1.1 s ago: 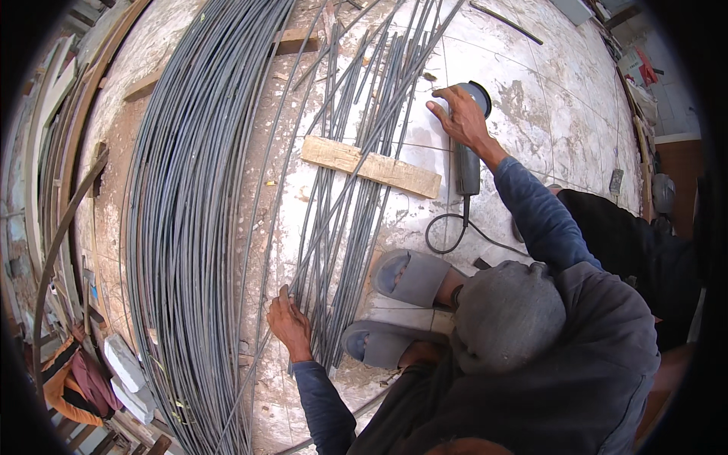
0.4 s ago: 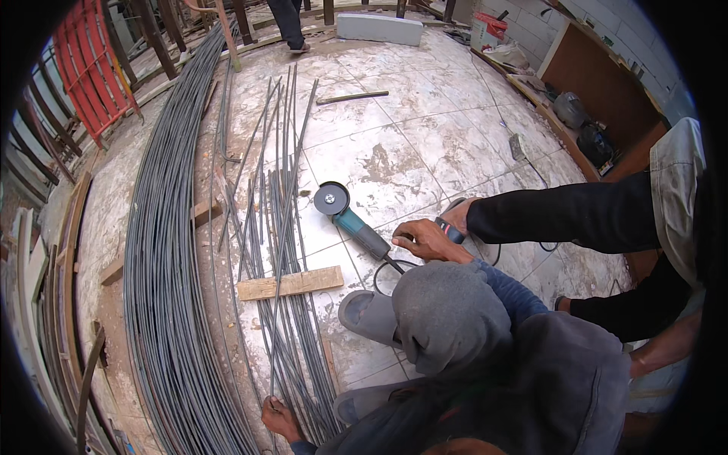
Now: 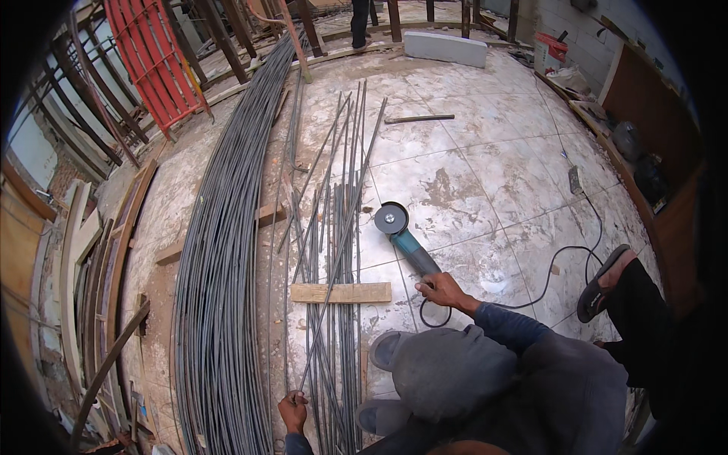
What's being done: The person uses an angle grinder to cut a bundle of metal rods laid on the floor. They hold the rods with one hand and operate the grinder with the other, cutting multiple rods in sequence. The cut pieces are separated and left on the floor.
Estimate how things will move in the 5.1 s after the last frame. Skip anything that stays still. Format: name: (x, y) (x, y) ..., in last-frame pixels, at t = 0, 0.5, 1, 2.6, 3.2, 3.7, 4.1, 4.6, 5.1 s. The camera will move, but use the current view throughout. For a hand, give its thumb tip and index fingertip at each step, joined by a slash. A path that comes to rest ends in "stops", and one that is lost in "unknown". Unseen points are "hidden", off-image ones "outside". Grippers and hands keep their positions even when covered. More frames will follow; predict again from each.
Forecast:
long steel rod: (313, 347) (322, 359) (319, 352) (325, 321) (324, 318) (306, 327) (314, 316) (316, 318) (299, 375)
left hand: (299, 390)/(300, 392) (304, 398)/(304, 396) (305, 396)/(303, 394) (342, 304)/(322, 301) (352, 301)/(317, 284) (347, 285)/(320, 280) (325, 270)/(324, 265) (321, 285)/(319, 272) (306, 313)/(288, 296)
right hand: (417, 285)/(423, 289) (350, 255)/(363, 251) (350, 246)/(355, 256) (345, 247)/(346, 253) (345, 245)/(344, 251) (352, 238)/(351, 244) (350, 240)/(350, 246) (346, 245)/(346, 252) (379, 246)/(390, 244)

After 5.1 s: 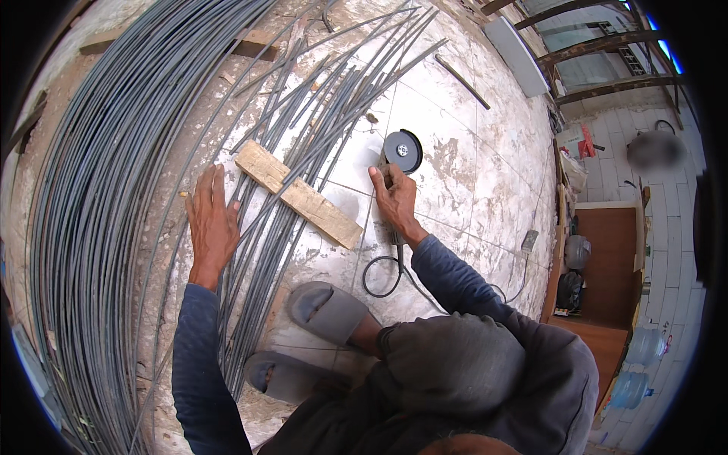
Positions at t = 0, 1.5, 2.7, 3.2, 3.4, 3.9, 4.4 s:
teal angle grinder: (397, 176) (293, 235) (336, 229) (321, 214) (330, 207) (391, 135) (357, 189)
long steel rod: (253, 225) (253, 225) (253, 225) (253, 225) (253, 225) (214, 261) (219, 257)
left hand: (234, 203)/(224, 167) (346, 285)/(290, 243) (372, 295)/(341, 248) (359, 272)/(313, 253) (369, 273)/(322, 246) (223, 303)/(213, 292) (196, 302)/(191, 297)
right hand: (372, 171)/(382, 176) (292, 242)/(304, 196) (374, 180)/(321, 205) (306, 222)/(332, 174) (323, 199)/(329, 162) (390, 147)/(377, 107) (359, 204)/(350, 151)

